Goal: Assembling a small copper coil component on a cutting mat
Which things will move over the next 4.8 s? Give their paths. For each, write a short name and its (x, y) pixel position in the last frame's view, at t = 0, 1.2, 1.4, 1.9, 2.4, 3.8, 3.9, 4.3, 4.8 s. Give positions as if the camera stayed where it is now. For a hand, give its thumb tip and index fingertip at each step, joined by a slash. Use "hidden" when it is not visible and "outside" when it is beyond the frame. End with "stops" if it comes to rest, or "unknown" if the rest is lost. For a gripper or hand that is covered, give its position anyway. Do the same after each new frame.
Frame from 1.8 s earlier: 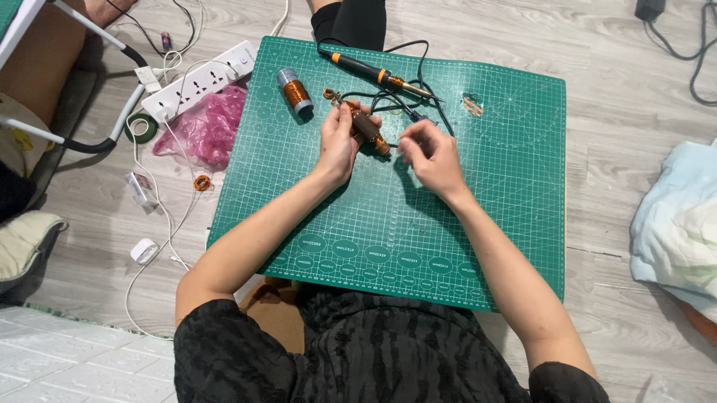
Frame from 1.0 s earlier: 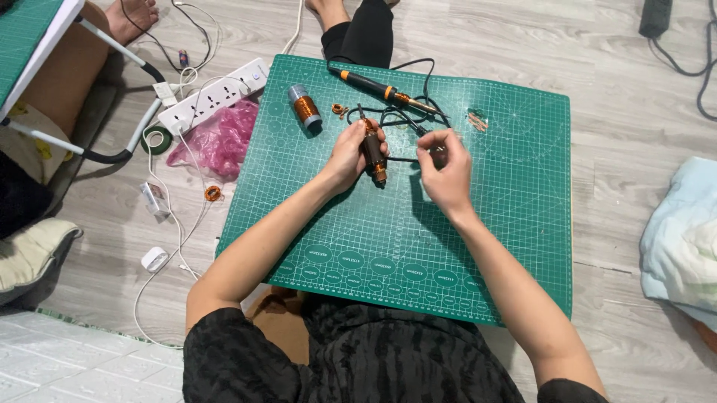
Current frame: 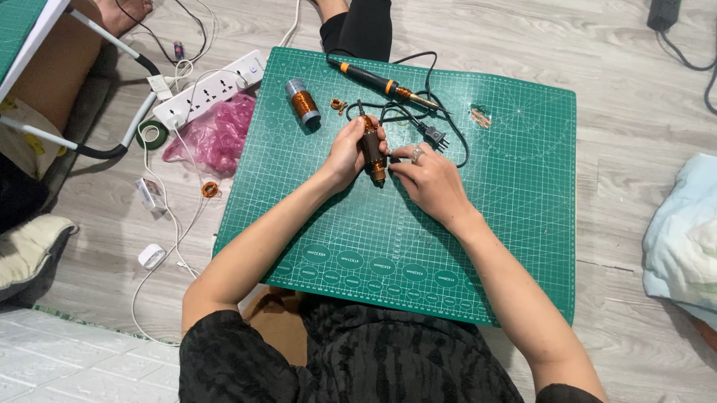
right hand: (394, 169)/(394, 170) (393, 179)/(395, 185) (388, 191)/(391, 193) (420, 150)/(428, 155) (402, 159)/(401, 162) (429, 160)/(427, 162) (428, 159)/(426, 159) (415, 174)/(423, 181) (406, 168)/(408, 163)

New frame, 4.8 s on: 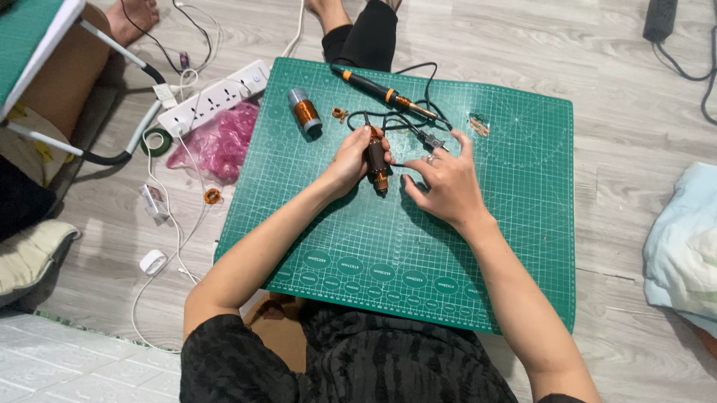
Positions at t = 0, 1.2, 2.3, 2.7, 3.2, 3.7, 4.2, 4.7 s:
right hand: (406, 175)/(408, 170) (391, 194)/(390, 198) (421, 163)/(421, 158) (406, 179)/(403, 181) (406, 187)/(397, 192) (448, 157)/(444, 159) (407, 170)/(401, 172) (391, 188)/(391, 189)

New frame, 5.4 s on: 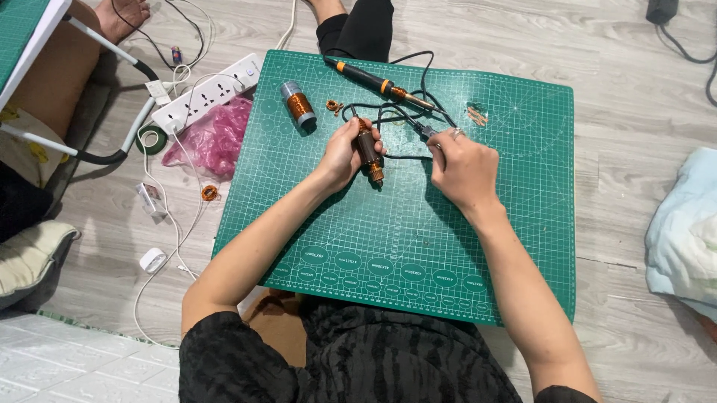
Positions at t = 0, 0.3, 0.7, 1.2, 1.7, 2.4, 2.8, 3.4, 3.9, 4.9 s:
motor armature with copper windings: (366, 149) (366, 149) (366, 148) (367, 149) (366, 148) (366, 149) (357, 148) (288, 121) (327, 134) (388, 168)
left hand: (353, 118)/(369, 124) (353, 118)/(370, 124) (353, 118)/(369, 123) (352, 118)/(368, 124) (353, 118)/(368, 124) (353, 118)/(370, 124) (354, 114)/(369, 126) (296, 92)/(303, 102) (333, 103)/(344, 106) (393, 167)/(406, 158)
right hand: (432, 149)/(432, 148) (393, 175)/(390, 168) (392, 175)/(395, 185) (457, 130)/(448, 135) (394, 167)/(391, 166) (399, 173)/(396, 176) (449, 139)/(472, 170) (453, 136)/(464, 161) (491, 122)/(489, 127) (409, 164)/(404, 150)

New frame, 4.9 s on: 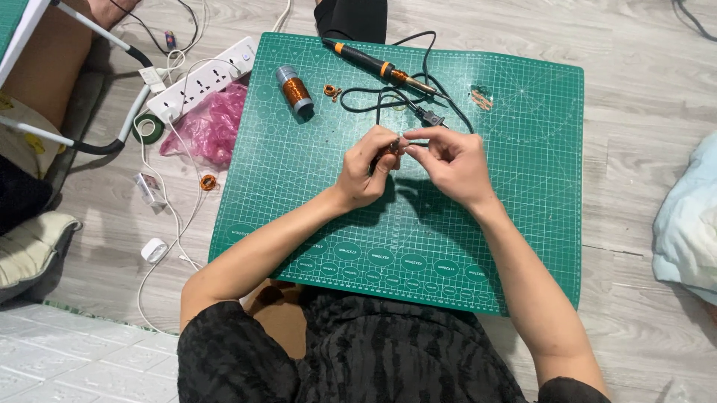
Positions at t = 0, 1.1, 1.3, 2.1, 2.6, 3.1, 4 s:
motor armature with copper windings: (387, 154) (403, 178) (402, 175) (379, 144) (393, 162) (393, 168) (393, 159)
left hand: (391, 154)/(405, 144) (427, 193)/(418, 153) (429, 194)/(422, 144) (401, 142)/(392, 133) (414, 168)/(409, 155) (418, 178)/(418, 145) (415, 165)/(410, 151)
right hand: (408, 150)/(403, 136) (425, 145)/(430, 149) (425, 146)/(434, 152) (425, 151)/(413, 150) (419, 151)/(421, 144) (420, 141)/(431, 143) (415, 137)/(435, 149)

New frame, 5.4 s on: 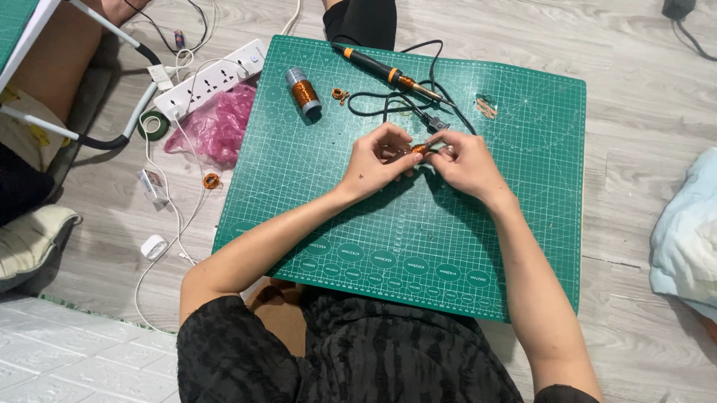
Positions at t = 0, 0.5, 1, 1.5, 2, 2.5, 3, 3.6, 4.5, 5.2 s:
motor armature with copper windings: (397, 156) (404, 170) (404, 178) (396, 155) (385, 143) (385, 145) (403, 174) (398, 156) (403, 173) (404, 176)
left hand: (419, 156)/(411, 140) (427, 181)/(423, 153) (426, 190)/(429, 160) (416, 153)/(411, 144) (397, 131)/(390, 126) (397, 133)/(390, 130) (422, 180)/(419, 146) (417, 153)/(413, 146) (422, 180)/(421, 166) (426, 185)/(423, 170)
right hand: (434, 160)/(422, 150) (429, 151)/(432, 149) (422, 151)/(453, 157) (432, 144)/(454, 157) (432, 155)/(418, 157) (430, 154)/(420, 152) (427, 144)/(442, 147) (429, 148)/(457, 155) (428, 155)/(430, 154) (419, 153)/(448, 153)

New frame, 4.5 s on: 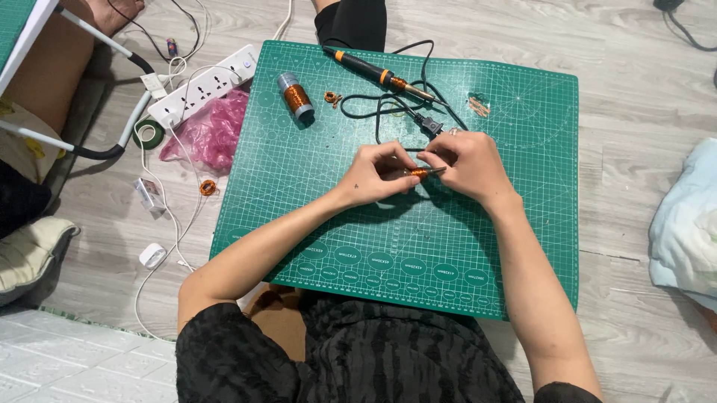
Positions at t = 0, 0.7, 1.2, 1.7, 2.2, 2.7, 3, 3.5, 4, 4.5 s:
motor armature with copper windings: (398, 175) (399, 177) (389, 154) (389, 157) (395, 178) (395, 178) (395, 181) (396, 183) (397, 180) (393, 168)
left hand: (417, 180)/(415, 167) (421, 186)/(418, 170) (405, 146)/(401, 142) (408, 154)/(402, 147) (417, 185)/(416, 173) (416, 189)/(414, 158) (418, 194)/(416, 163) (418, 193)/(421, 160) (420, 189)/(420, 174) (417, 168)/(415, 159)
right hand: (422, 155)/(425, 155) (413, 154)/(442, 153) (419, 155)/(428, 156) (425, 153)/(421, 150) (414, 162)/(425, 160) (416, 155)/(428, 159) (415, 156)/(427, 158) (414, 159)/(432, 160) (416, 160)/(446, 168) (426, 158)/(436, 164)

